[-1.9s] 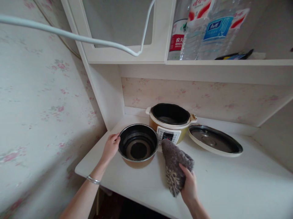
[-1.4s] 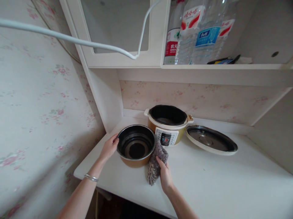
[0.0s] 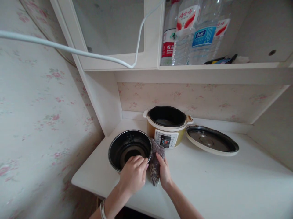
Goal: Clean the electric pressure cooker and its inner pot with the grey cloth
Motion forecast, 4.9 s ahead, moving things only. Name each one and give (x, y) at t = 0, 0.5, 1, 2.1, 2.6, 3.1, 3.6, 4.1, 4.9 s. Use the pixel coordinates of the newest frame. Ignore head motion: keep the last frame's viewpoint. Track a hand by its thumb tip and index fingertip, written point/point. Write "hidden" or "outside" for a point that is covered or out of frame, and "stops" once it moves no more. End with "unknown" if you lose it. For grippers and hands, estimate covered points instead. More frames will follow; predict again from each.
left hand: (146, 165)/(150, 161) (137, 161)/(142, 158) (139, 158)/(141, 159) (128, 157)/(123, 167) (128, 153)/(125, 160) (147, 160)/(147, 158) (128, 161)/(123, 171) (148, 163)/(149, 158) (147, 164)/(148, 156)
right hand: (157, 153)/(155, 150) (155, 154)/(154, 150) (154, 154)/(152, 151) (158, 160)/(156, 156) (159, 161)/(156, 159) (153, 159)/(152, 153) (156, 155)/(154, 151) (155, 160)/(154, 154) (155, 158)/(153, 152)

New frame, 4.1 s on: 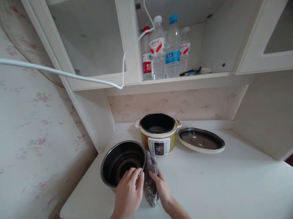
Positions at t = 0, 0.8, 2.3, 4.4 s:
left hand: (142, 175)/(143, 170) (142, 176)/(142, 168) (137, 175)/(136, 179) (123, 171)/(126, 167)

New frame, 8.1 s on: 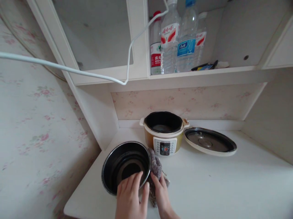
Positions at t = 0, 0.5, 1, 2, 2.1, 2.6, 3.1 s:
gold inner pot with black interior: (126, 168) (127, 175) (123, 169) (123, 169) (123, 168) (123, 162) (123, 163)
grey patterned cloth: (156, 170) (156, 169) (172, 175) (207, 187) (206, 187) (224, 167) (168, 163)
left hand: (144, 186)/(142, 175) (124, 183)/(123, 183) (107, 167)/(104, 164) (116, 185)/(112, 181) (117, 184)/(113, 180) (115, 173)/(112, 168) (160, 169)/(164, 162)
right hand: (153, 173)/(153, 166) (156, 162)/(154, 157) unknown

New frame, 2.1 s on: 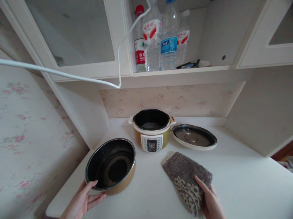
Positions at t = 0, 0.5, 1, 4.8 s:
gold inner pot with black interior: (111, 167) (111, 160) stops
grey patterned cloth: (187, 179) (202, 161) (150, 159) (161, 119)
left hand: (100, 183)/(97, 179) (100, 172)/(97, 167) (140, 166)/(147, 159) (165, 117)/(165, 116)
right hand: (195, 177)/(196, 174) (207, 153)/(199, 152) (162, 145)/(156, 146) (192, 176)/(190, 176)

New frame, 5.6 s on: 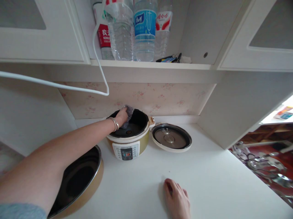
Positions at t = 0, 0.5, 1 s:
grey patterned cloth: (127, 116) (142, 116) hidden
left hand: (128, 124)/(131, 124) (131, 122)/(137, 127) unknown

